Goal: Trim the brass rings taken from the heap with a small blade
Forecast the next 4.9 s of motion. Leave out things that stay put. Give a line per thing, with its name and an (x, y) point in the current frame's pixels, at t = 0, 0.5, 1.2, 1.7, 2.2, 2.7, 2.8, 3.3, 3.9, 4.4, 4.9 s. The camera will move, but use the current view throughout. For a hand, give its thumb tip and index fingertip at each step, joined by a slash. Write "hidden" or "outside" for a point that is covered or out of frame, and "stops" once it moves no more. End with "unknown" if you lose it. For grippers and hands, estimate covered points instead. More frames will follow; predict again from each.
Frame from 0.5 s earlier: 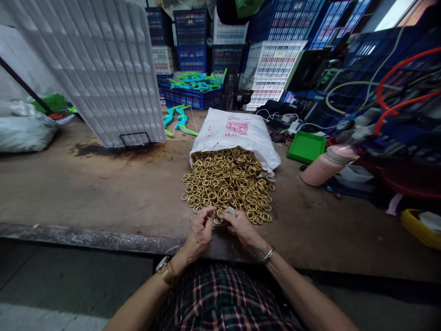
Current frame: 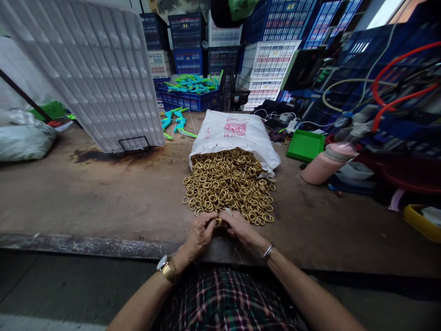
small blade with white handle: (228, 211) (221, 218) (223, 214) (224, 213) (220, 216) (214, 223) (213, 224) (208, 225) (202, 223) stops
brass ring: (218, 222) (212, 220) (214, 221) (215, 222) (212, 223) (208, 224) (207, 224) (201, 226) (192, 231) stops
left hand: (216, 221)/(220, 217) (213, 223)/(217, 221) (214, 221)/(215, 224) (216, 221)/(215, 226) (213, 221)/(212, 226) (211, 223)/(209, 226) (211, 223)/(209, 226) (203, 226)/(203, 234) (186, 224)/(191, 234) (190, 233)/(189, 239) (188, 231)/(191, 234)
right hand: (220, 214)/(224, 220) (212, 217)/(212, 218) (215, 212)/(218, 222) (215, 211)/(220, 221) (211, 216)/(216, 225) (218, 228)/(215, 230) (219, 230)/(214, 231) (214, 228)/(208, 228) (191, 226)/(193, 239) (197, 224)/(200, 230) (196, 225)/(197, 231)

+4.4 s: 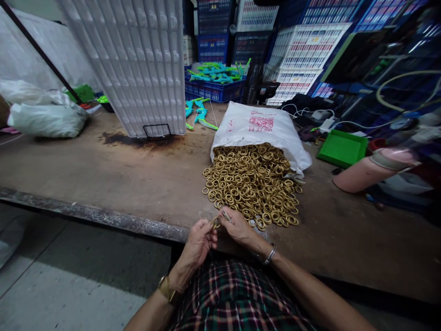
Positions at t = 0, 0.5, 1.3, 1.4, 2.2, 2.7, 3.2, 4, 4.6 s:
small blade with white handle: (226, 215) (228, 215) (230, 212) (230, 212) (232, 213) (222, 225) (217, 209) (232, 210) (225, 212)
brass ring: hidden hidden hidden hidden hidden hidden hidden (219, 213) (216, 222)
bunch of brass rings: hidden hidden hidden hidden hidden hidden (204, 228) (205, 228) (212, 234)
left hand: (214, 222)/(210, 228) (213, 220)/(213, 224) (218, 223)/(219, 226) (219, 223)/(219, 227) (223, 221)/(222, 227) (220, 222)/(218, 227) (203, 219)/(204, 223) (209, 217)/(209, 218) (215, 218)/(217, 224)
right hand: (220, 215)/(222, 221) (219, 216)/(219, 222) (221, 215)/(223, 223) (221, 214)/(223, 223) (224, 213)/(224, 223) (226, 230)/(221, 230) (223, 214)/(220, 208) (223, 209)/(226, 217) (217, 215)/(221, 221)

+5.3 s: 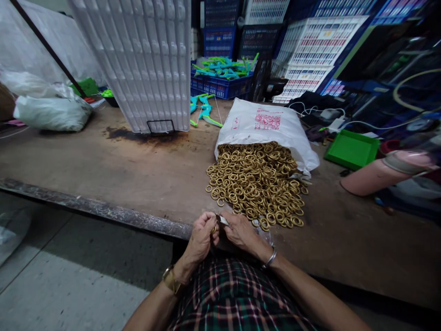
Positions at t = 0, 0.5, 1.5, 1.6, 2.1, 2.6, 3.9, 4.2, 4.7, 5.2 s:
small blade with white handle: (223, 220) (221, 219) (217, 221) (217, 222) (213, 223) (215, 207) (240, 208) (240, 208) (232, 218) (230, 217)
brass ring: (218, 219) (215, 218) (210, 220) (210, 221) (206, 222) hidden hidden hidden hidden hidden
bunch of brass rings: (214, 230) hidden hidden hidden hidden (202, 230) (226, 228) (228, 228) (226, 231) (224, 235)
left hand: (217, 216)/(216, 221) (216, 216)/(214, 222) (209, 220)/(207, 227) (208, 222)/(208, 228) (206, 223)/(204, 231) (202, 220)/(203, 224) (234, 209)/(230, 214) (234, 211)/(234, 220) (234, 214)/(228, 219) (233, 219)/(229, 226)
right hand: (228, 226)/(222, 225) (228, 226)/(220, 221) (222, 227)/(215, 227) (221, 228)/(215, 228) (219, 227)/(214, 224) (224, 210)/(221, 205) (233, 208)/(236, 216) (234, 209)/(236, 219) (239, 225)/(230, 222) (238, 222)/(232, 218)

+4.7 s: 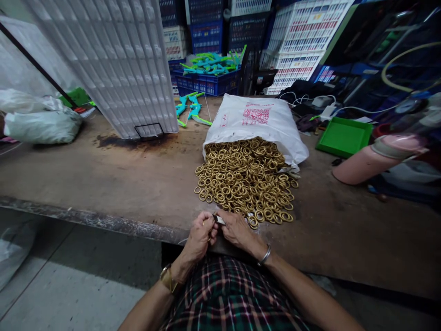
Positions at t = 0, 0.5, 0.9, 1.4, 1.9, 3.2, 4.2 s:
small blade with white handle: (219, 219) (218, 217) (223, 211) (220, 213) (203, 204) (215, 210) (216, 212)
bunch of brass rings: (208, 234) (206, 238) (203, 242) (203, 244) (190, 237) hidden (194, 243)
left hand: (216, 216)/(213, 221) (214, 221)/(213, 228) (211, 220)/(208, 226) (210, 223)/(209, 229) (193, 224)/(195, 221) (205, 225)/(209, 218) (199, 222)/(201, 227)
right hand: (226, 226)/(218, 223) (225, 222)/(220, 218) (216, 210)/(214, 215) (214, 212)/(215, 222) (211, 203)/(209, 201) (206, 222)/(207, 221) (209, 214)/(208, 223)

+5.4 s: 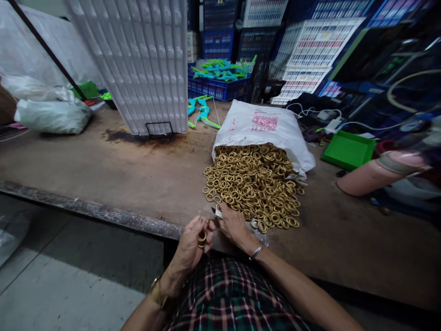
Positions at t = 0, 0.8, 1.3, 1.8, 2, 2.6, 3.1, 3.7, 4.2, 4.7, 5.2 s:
small blade with white handle: (217, 212) (234, 211) (229, 213) (229, 211) (225, 216) (218, 216) (212, 204) (220, 217) (222, 218) (224, 214) (224, 214)
brass ring: hidden (223, 212) (221, 219) (220, 218) (218, 216) (218, 221) hidden hidden hidden hidden hidden
bunch of brass rings: (201, 239) (205, 232) (209, 234) (213, 236) (211, 235) (204, 235) (199, 235) (198, 227) hidden hidden hidden
left hand: (204, 219)/(207, 229) (212, 215)/(210, 215) (221, 219)/(218, 222) (219, 218)/(219, 224) (216, 215)/(216, 221) (220, 224)/(218, 233) (201, 217)/(203, 219) (199, 211)/(202, 217) (211, 216)/(211, 221) (217, 223)/(218, 229) (215, 221)/(213, 228)
right hand: (222, 218)/(219, 211) (225, 210)/(227, 217) (221, 214)/(227, 223) (222, 212)/(224, 222) (225, 218)/(224, 223) (222, 222)/(220, 221) (220, 207)/(217, 203) (222, 219)/(217, 216) (216, 218)/(214, 217) (217, 217)/(220, 225) (220, 214)/(221, 222)

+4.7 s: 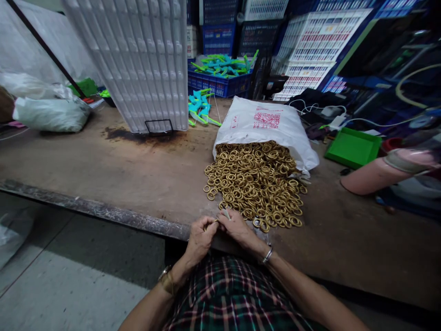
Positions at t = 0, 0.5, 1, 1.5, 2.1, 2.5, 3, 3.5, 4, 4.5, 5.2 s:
small blade with white handle: (226, 213) (226, 213) (219, 222) (221, 213) (222, 209) (237, 201) (233, 204) (228, 202) (220, 212) (219, 205) (231, 210)
bunch of brass rings: hidden hidden hidden (210, 245) (201, 232) (205, 226) (208, 226) (211, 226) hidden hidden (210, 232)
left hand: (219, 222)/(220, 228) (218, 221)/(215, 228) (214, 218)/(214, 222) (216, 225)/(217, 230) (203, 215)/(207, 221) (212, 210)/(210, 213) (218, 206)/(219, 212) (218, 209)/(217, 214) (214, 210)/(213, 214) (216, 214)/(215, 222) (216, 214)/(212, 220)
right hand: (219, 217)/(222, 224) (222, 214)/(223, 221) (225, 225)/(219, 224) (226, 221)/(223, 217) (229, 214)/(224, 209) (229, 200)/(227, 204) (223, 205)/(225, 213) (221, 203)/(224, 211) (225, 218)/(218, 217) (220, 210)/(218, 212) (222, 215)/(222, 218)

